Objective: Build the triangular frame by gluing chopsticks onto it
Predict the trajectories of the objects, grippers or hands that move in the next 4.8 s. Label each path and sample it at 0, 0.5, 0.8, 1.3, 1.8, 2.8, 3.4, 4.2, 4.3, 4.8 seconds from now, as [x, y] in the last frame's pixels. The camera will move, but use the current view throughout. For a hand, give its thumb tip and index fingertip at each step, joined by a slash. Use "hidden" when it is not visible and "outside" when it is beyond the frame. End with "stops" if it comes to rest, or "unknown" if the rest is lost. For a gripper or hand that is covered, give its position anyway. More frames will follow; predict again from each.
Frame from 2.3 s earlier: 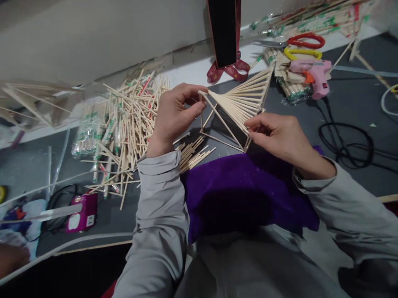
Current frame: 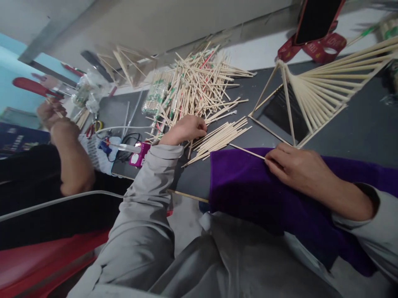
wooden chopstick: [248, 151] [248, 152] [247, 151] [241, 147] [241, 139] stops
wooden chopstick: hidden hidden hidden [210, 94] [276, 88] [278, 97] [281, 102] [345, 44] [350, 45] [356, 83]
left hand: [204, 134]/[205, 134] [205, 136]/[206, 137] [206, 132]/[206, 133] [217, 98]/[216, 93] [302, 86]/[277, 96] [306, 135]/[287, 135] [306, 138]/[289, 135] [379, 100]/[345, 99] [372, 100]/[344, 99] [362, 135]/[335, 137]
right hand: [269, 161]/[269, 161] [268, 161]/[269, 162] [268, 161]/[269, 162] [257, 156]/[261, 158] [296, 135]/[282, 143] [297, 150]/[288, 158] [295, 155]/[295, 166] [329, 139]/[323, 142] [329, 142]/[326, 147] [372, 124]/[357, 136]

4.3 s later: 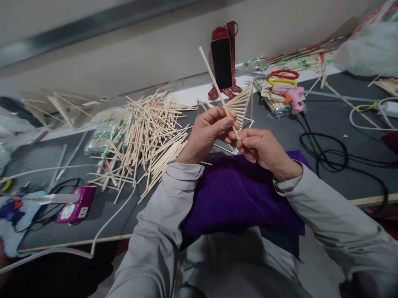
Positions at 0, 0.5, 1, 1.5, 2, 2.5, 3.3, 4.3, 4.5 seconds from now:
wooden chopstick: [219, 94] [231, 110] [245, 131] [252, 139] [257, 145] [259, 149] [177, 79] [220, 119] [220, 120]
left hand: [236, 116]/[232, 118] [244, 134]/[237, 139] [253, 148]/[247, 150] [258, 158]/[250, 160] [256, 165]/[251, 168] [257, 167]/[251, 170] [192, 91]/[193, 93] [198, 116]/[199, 98] [199, 114]/[200, 99]
right hand: [240, 144]/[239, 147] [251, 128]/[248, 136] [256, 119]/[252, 129] [273, 105]/[267, 114] outside unknown

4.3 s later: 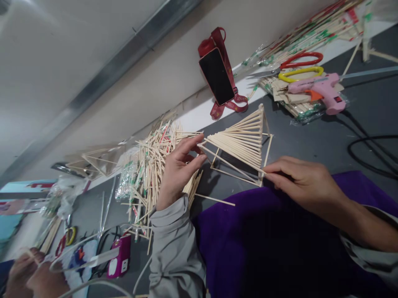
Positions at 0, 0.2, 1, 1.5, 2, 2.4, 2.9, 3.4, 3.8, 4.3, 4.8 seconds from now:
wooden chopstick: [234, 156] [234, 156] [235, 154] [234, 154] [233, 154] [234, 156] [232, 156] [233, 155] [232, 155] [237, 153] [237, 142]
left hand: [207, 158]/[203, 136] [208, 156]/[204, 136] [206, 151]/[208, 137] [206, 151]/[208, 137] [206, 151]/[208, 137] [205, 151]/[209, 139] [205, 152]/[206, 138] [206, 151]/[207, 138] [207, 150]/[207, 138] [206, 151]/[207, 138] [213, 151]/[213, 153]
right hand: [269, 174]/[263, 177] [268, 174]/[262, 177] [265, 176]/[265, 172] [264, 176]/[260, 169] [262, 176]/[260, 173] [261, 177]/[260, 176] [262, 175]/[261, 180] [261, 175]/[262, 179] [262, 175]/[263, 179] [267, 180]/[268, 182] [269, 182]/[271, 181]

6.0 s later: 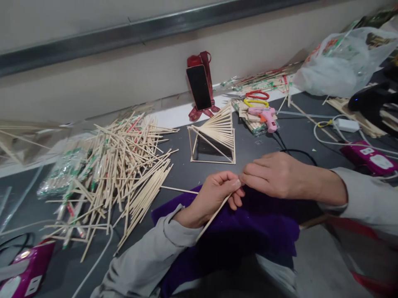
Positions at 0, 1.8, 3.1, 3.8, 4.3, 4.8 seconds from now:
wooden chopstick: [218, 212] [219, 190] [190, 171] [196, 176] [199, 173] [199, 179]
scissors with red and yellow handles: [249, 99] [291, 45] [216, 176] [222, 178] [222, 179] [223, 181]
left hand: [245, 181]/[240, 188] [228, 163]/[229, 167] [190, 179]/[191, 177] [199, 183]/[193, 180] [199, 179]/[200, 176] [199, 185]/[201, 182]
right hand: [247, 178]/[250, 182] [256, 69]/[273, 30] [212, 190]/[205, 165] [226, 182]/[214, 168] [218, 192]/[214, 169] [222, 190]/[214, 174]

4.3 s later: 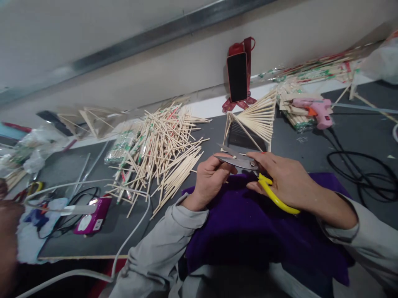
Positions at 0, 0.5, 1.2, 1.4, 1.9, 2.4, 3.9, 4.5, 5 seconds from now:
wooden chopstick: [234, 157] [234, 162] [234, 161] [234, 162] [237, 168] stops
scissors with red and yellow handles: [256, 169] [257, 171] [256, 170] [256, 171] [257, 177] stops
left hand: [234, 163]/[234, 161] [234, 168]/[235, 167] [234, 167]/[233, 167] [234, 169]/[235, 168] [237, 175]/[238, 174] [237, 173]/[238, 173] [236, 173]/[237, 172] [235, 173]/[235, 177] [235, 174]/[237, 180]
right hand: [251, 182]/[248, 157] [255, 181]/[247, 163] [251, 182]/[246, 160] [249, 187]/[246, 158] [249, 189]/[244, 165] [261, 184]/[247, 167] [258, 184]/[246, 167] [248, 193]/[245, 162] [248, 196]/[245, 161]

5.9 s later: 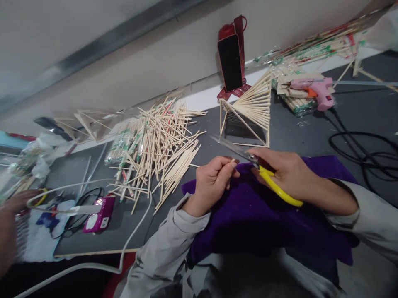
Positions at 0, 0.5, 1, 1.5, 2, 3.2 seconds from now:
scissors with red and yellow handles: [256, 163] [263, 157] [244, 173] stops
left hand: [237, 164]/[237, 169] [235, 163]/[239, 163] [252, 188]/[245, 158] [249, 181]/[246, 168] [243, 169]/[243, 167] [243, 170]/[245, 168]
right hand: [257, 170]/[248, 158] [254, 169]/[253, 148] [255, 183]/[246, 151] [256, 190]/[246, 154] [332, 131]/[338, 139] [307, 118]/[305, 121]

